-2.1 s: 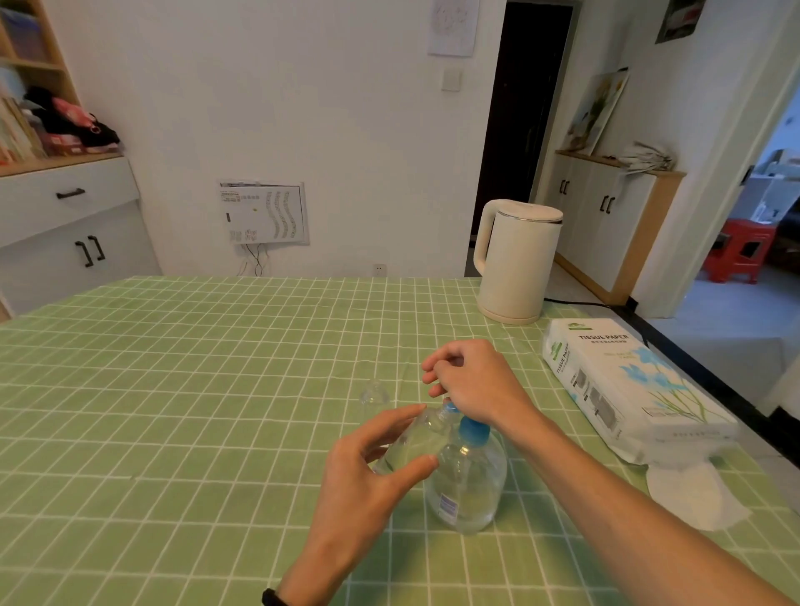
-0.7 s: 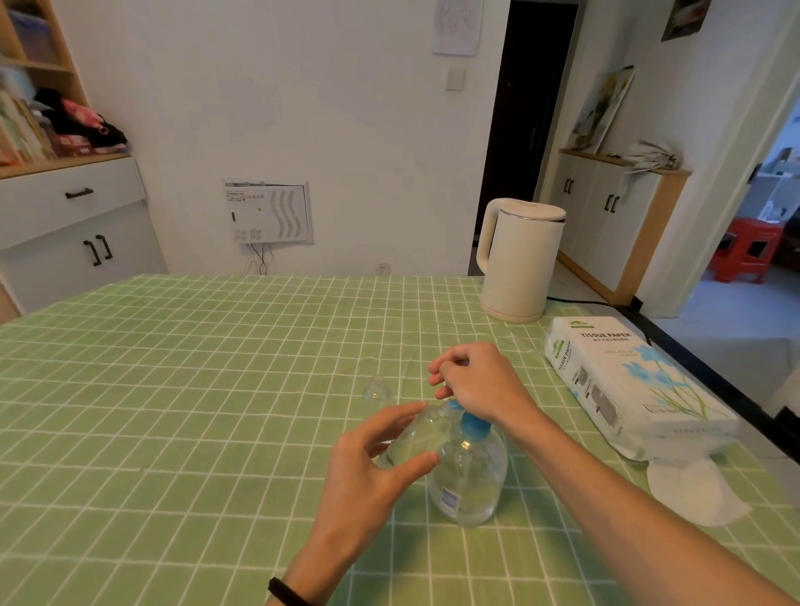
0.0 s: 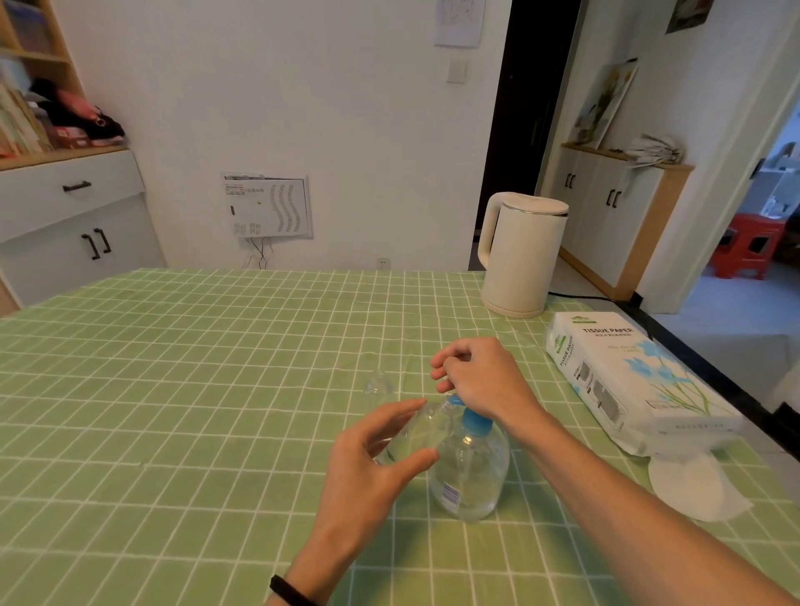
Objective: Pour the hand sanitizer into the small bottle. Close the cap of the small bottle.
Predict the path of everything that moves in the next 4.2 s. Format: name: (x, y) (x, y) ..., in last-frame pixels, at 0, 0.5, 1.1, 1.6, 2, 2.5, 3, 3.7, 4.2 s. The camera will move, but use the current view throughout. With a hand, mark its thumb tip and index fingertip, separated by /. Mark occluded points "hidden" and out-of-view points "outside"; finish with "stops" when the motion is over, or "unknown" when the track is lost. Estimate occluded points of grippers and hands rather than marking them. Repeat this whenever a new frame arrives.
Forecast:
small clear plastic bottle: (411, 434) (414, 429) (410, 431) (378, 465) (378, 487) (373, 492) (393, 524) (389, 539) (388, 535)
small translucent bottle cap: hidden hidden hidden (577, 485) (577, 485) (579, 483) (472, 509) (446, 518) (441, 511)
left hand: (433, 452)/(424, 401) (435, 450)/(425, 400) (432, 453)/(421, 400) (398, 479)/(378, 428) (385, 509)/(378, 457) (383, 506)/(367, 453) (413, 553)/(409, 485) (416, 564)/(418, 496) (417, 560)/(412, 489)
right hand: (454, 363)/(432, 369) (451, 356)/(431, 364) (445, 335)/(432, 343) (525, 384)/(519, 374) (562, 494)/(567, 450) (570, 484)/(572, 473) (472, 518)/(463, 490) (435, 528)/(437, 502) (439, 522)/(429, 497)

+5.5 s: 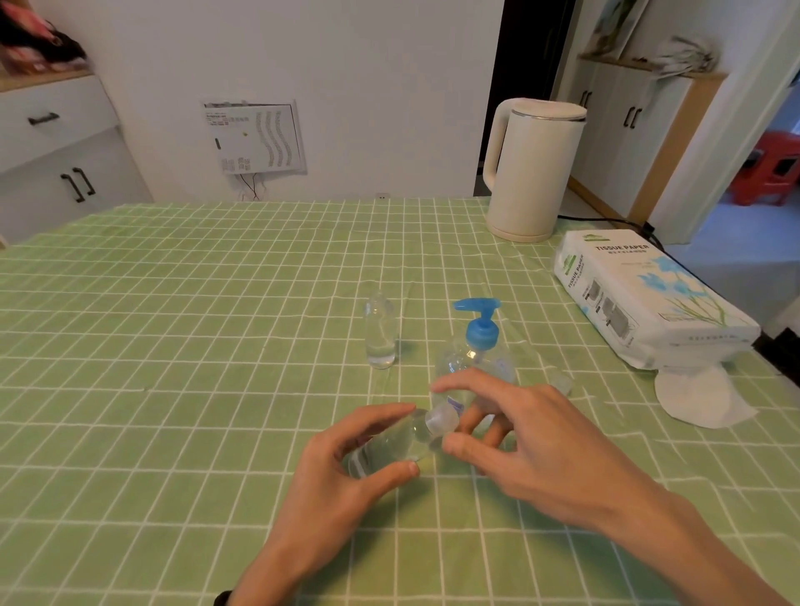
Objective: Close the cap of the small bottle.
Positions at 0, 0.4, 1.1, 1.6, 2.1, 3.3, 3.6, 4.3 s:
small clear plastic bottle: (391, 446) (392, 444) (275, 373) stops
small clear plastic bottle: (380, 332) (380, 332) (380, 332) (380, 332) (379, 328) (429, 464) (425, 465) (420, 467)
small translucent bottle cap: (442, 419) (445, 419) (262, 336) stops
small translucent bottle cap: (560, 385) (560, 385) (560, 385) (557, 383) (560, 383) (490, 436) (485, 441) (477, 442)
left hand: (419, 467)/(415, 405) (419, 470)/(417, 409) (283, 385)/(264, 343) (376, 396)/(356, 349) (392, 341)/(374, 314) (449, 489)/(447, 433) (445, 492)/(445, 435) (437, 492)/(439, 437)
right hand: (437, 439)/(430, 400) (434, 425)/(438, 416) (557, 383)/(551, 357) (552, 388)/(541, 371) (552, 389)/(543, 374) (489, 449)/(471, 424) (477, 454)/(468, 429) (469, 446)/(469, 437)

